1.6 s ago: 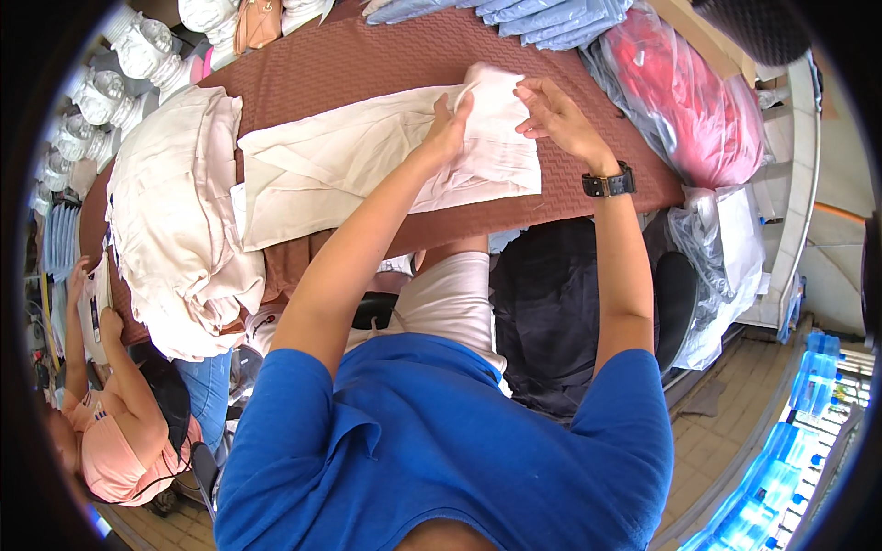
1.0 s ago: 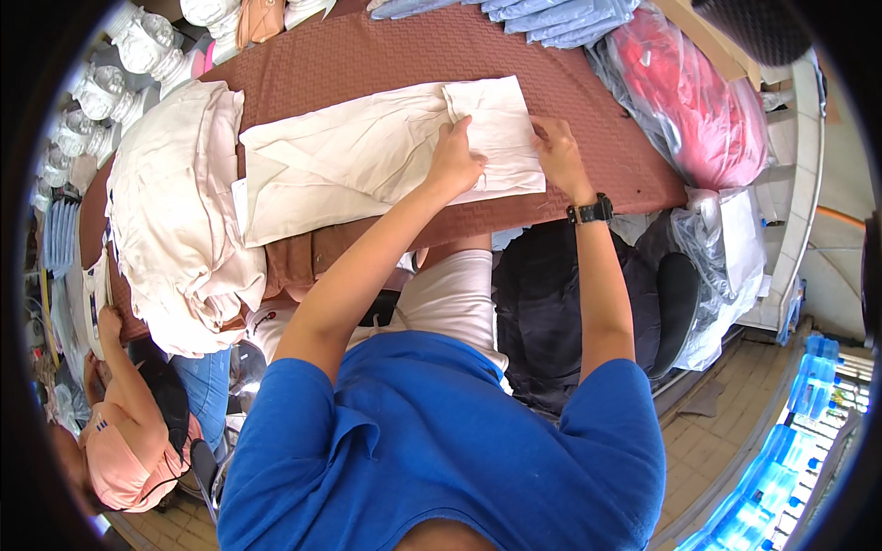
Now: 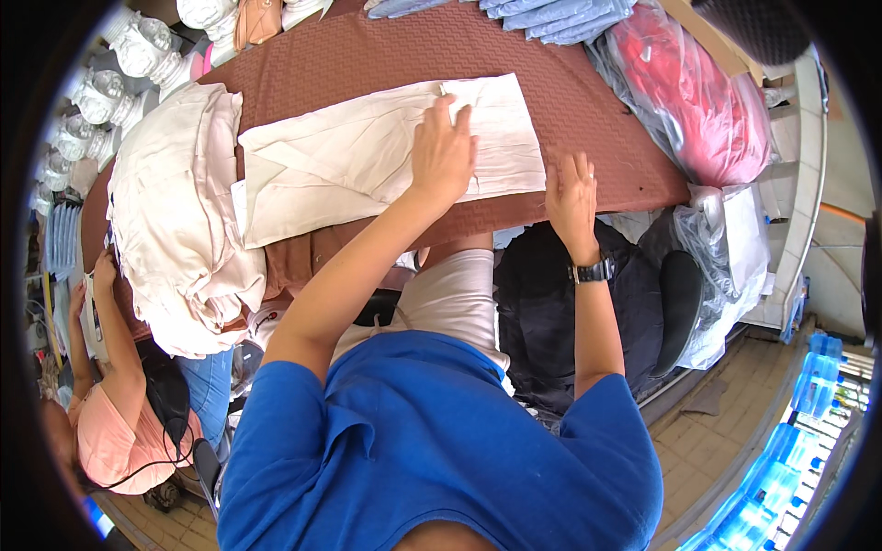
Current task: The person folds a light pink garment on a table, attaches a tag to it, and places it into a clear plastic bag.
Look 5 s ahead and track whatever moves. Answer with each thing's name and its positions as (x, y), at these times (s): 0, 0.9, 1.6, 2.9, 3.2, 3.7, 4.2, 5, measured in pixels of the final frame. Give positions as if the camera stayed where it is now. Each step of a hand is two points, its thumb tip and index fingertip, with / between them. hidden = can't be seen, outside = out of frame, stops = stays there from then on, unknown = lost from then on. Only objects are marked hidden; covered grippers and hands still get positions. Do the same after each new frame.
light pink garment: (390, 154) (388, 155) (369, 158) (327, 170) (325, 173) (318, 60) (365, 137) (374, 134)
left hand: (481, 147)/(471, 112) (535, 184)/(505, 122) (494, 126)/(487, 98) (270, 236)/(249, 232) (273, 231)/(257, 238) (220, 85)/(210, 82) (309, 201)/(315, 183) (313, 104)/(310, 109)
right hand: (551, 171)/(551, 152) (518, 115)/(525, 105) (500, 65)/(489, 57) (258, 136)/(266, 118) (261, 139)/(269, 121) outside (464, 169)/(443, 156) (431, 111)/(441, 111)

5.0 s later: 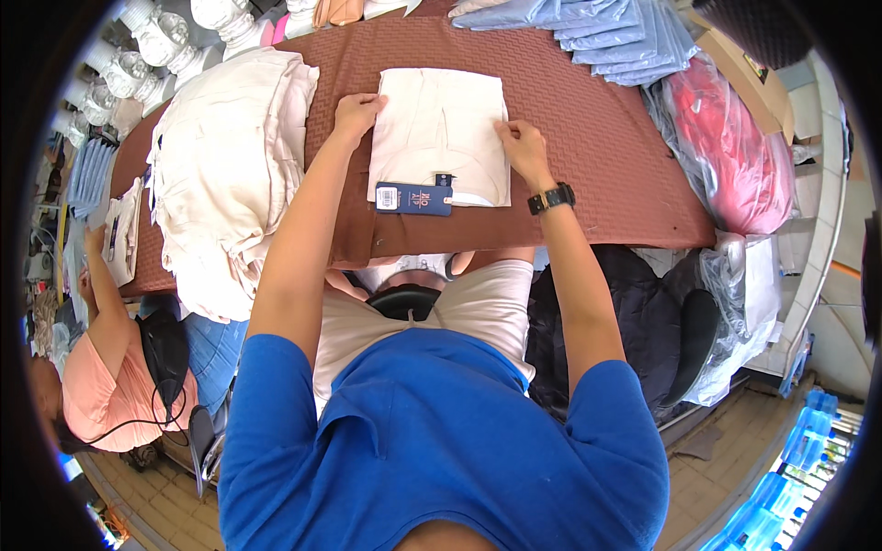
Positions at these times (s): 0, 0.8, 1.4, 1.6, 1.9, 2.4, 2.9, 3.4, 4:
left hand: (383, 96)/(378, 100) (382, 68)/(382, 81) (393, 73)/(384, 74) (381, 76)/(367, 75) (380, 114)/(381, 123) (397, 96)/(389, 107) (435, 107)/(436, 81) (426, 122)/(428, 95) (403, 221)/(396, 197)
right hand: (498, 124)/(505, 127) (502, 80)/(503, 83) (491, 83)/(511, 75) (504, 82)/(518, 81) (507, 121)/(506, 130) (496, 111)/(497, 116) (470, 101)/(474, 79) (469, 121)/(472, 94) (458, 219)/(455, 183)

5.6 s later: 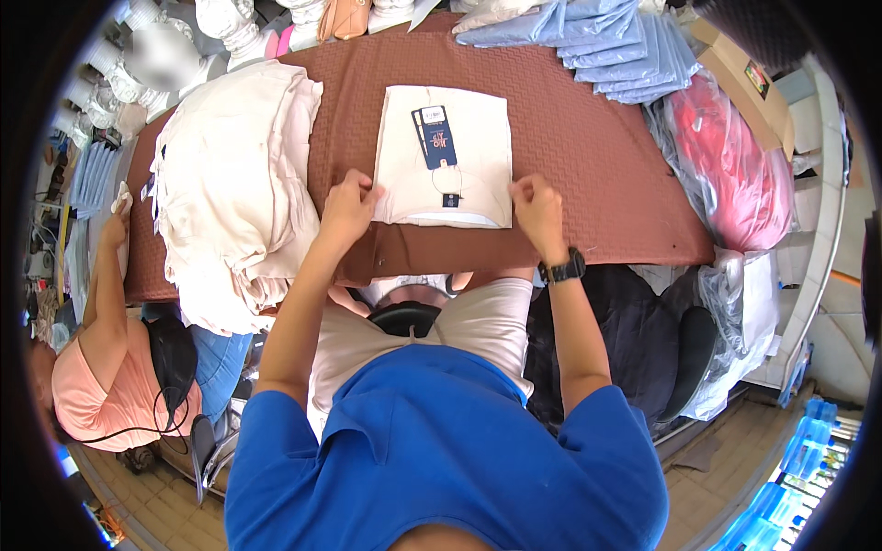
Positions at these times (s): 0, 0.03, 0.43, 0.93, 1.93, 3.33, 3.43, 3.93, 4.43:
light pink garment: (444, 156) (443, 156) (444, 155) (445, 154) (464, 192) stops
navy blue hang tag: (436, 138) (436, 138) (436, 138) (436, 138) (436, 138) (458, 188) stops
clear plastic bag: hidden hidden hidden hidden hidden hidden hidden outside (423, 85)
left hand: (379, 189)/(365, 182) (380, 195)/(366, 188) (382, 205)/(366, 201) (386, 194)/(382, 198) (409, 128)/(397, 137) (455, 148)/(458, 130) (470, 156)/(469, 129) (498, 198)/(493, 153) (395, 115)/(421, 117)
right hand: (514, 182)/(522, 177) (509, 191)/(518, 187) (502, 209)/(517, 210) (497, 205)/(506, 202) (474, 168)/(479, 137) (469, 165)/(481, 160) (482, 148)/(495, 141) outside (467, 159)/(481, 145)

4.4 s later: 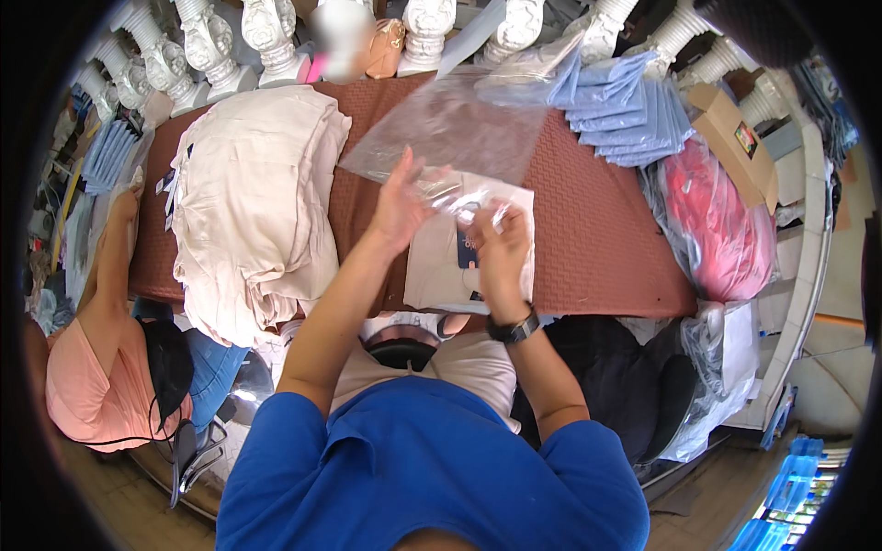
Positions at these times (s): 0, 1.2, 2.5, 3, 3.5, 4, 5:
light pink garment: (469, 245) (469, 245) (469, 245) (469, 245) (473, 242) (477, 245) (499, 263)
clear plastic bag: (448, 138) (426, 150) (485, 139) (472, 134) (451, 129) (445, 130) (453, 141)
left hand: (420, 161)/(440, 166) (469, 139)/(458, 140) (442, 115)/(475, 106) (439, 188)/(492, 178) (448, 174)/(478, 150) (437, 155)/(476, 125) (461, 192)/(498, 164)
right hand: (480, 210)/(493, 199) (504, 92)/(506, 91) (517, 188)/(528, 181) (543, 110)/(486, 89) (523, 191)/(541, 196) (506, 201)/(504, 195) (542, 232)/(536, 222)

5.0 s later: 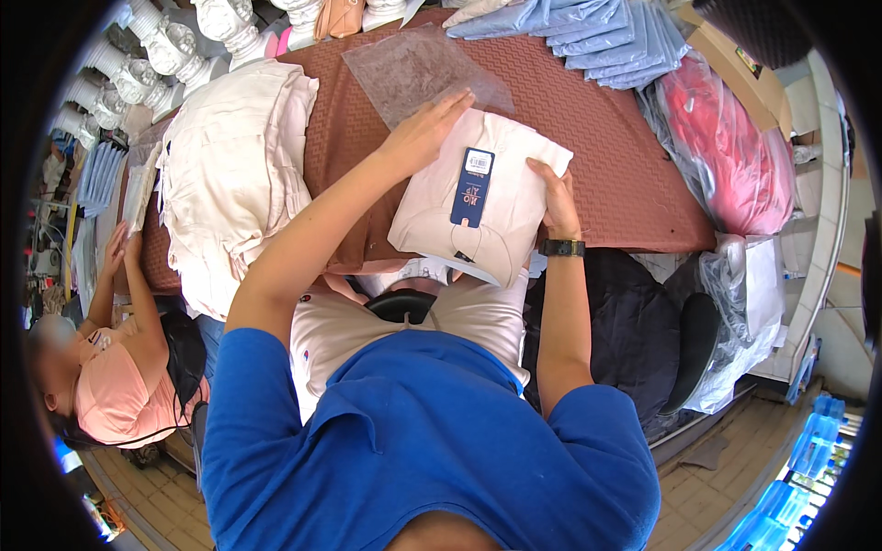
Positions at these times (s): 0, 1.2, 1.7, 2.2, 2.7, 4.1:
light pink garment: (480, 196) (455, 183) (444, 184) (443, 188) (442, 185) (432, 166)
left hand: (438, 130)/(472, 95) (477, 119)/(506, 96) (471, 133)/(499, 107) (469, 140)/(495, 114) (467, 149)/(498, 124) (430, 181)/(454, 166)
right hand: (532, 162)/(526, 153) (492, 120)/(486, 107) (482, 124)/(477, 111) (487, 138)/(491, 118) (495, 141)/(502, 139) (484, 145)/(495, 142)

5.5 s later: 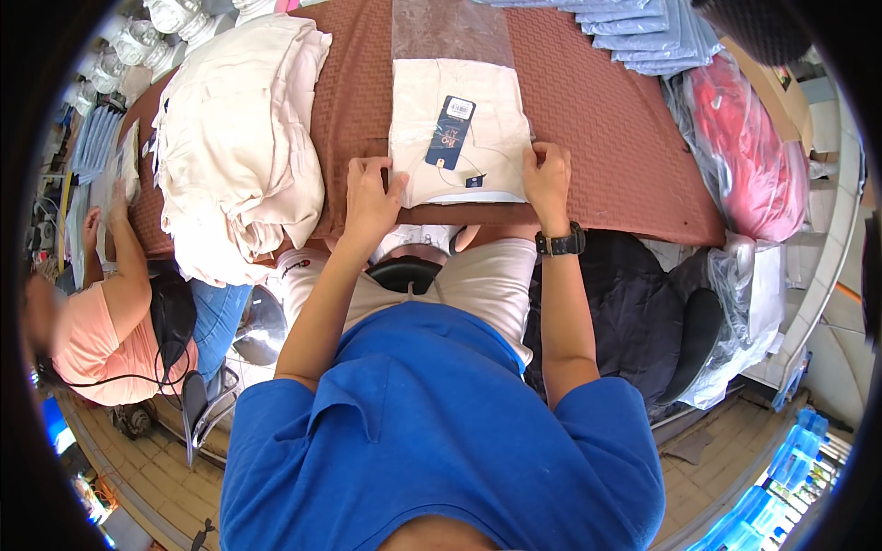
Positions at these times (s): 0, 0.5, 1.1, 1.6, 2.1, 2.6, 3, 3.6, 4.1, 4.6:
light pink garment: (458, 132) (451, 131) (451, 130) (433, 127) (427, 126) stops
left hand: (401, 174)/(386, 160) (400, 160)/(385, 168) (409, 178)/(405, 170) (409, 149)/(415, 140) (440, 169)/(436, 149) (443, 173)/(439, 154) (442, 171)/(446, 157) (413, 153)/(423, 138) (431, 164)/(426, 147) (420, 150)/(421, 146)
right hand: (527, 147)/(535, 145) (509, 135)/(511, 136) (508, 145)/(515, 151) (490, 156)/(486, 158) (473, 164)/(482, 162) (479, 142)/(485, 135) (476, 133)/(478, 126) (483, 138)/(480, 127) (475, 155)/(467, 146) (467, 172)/(474, 153)

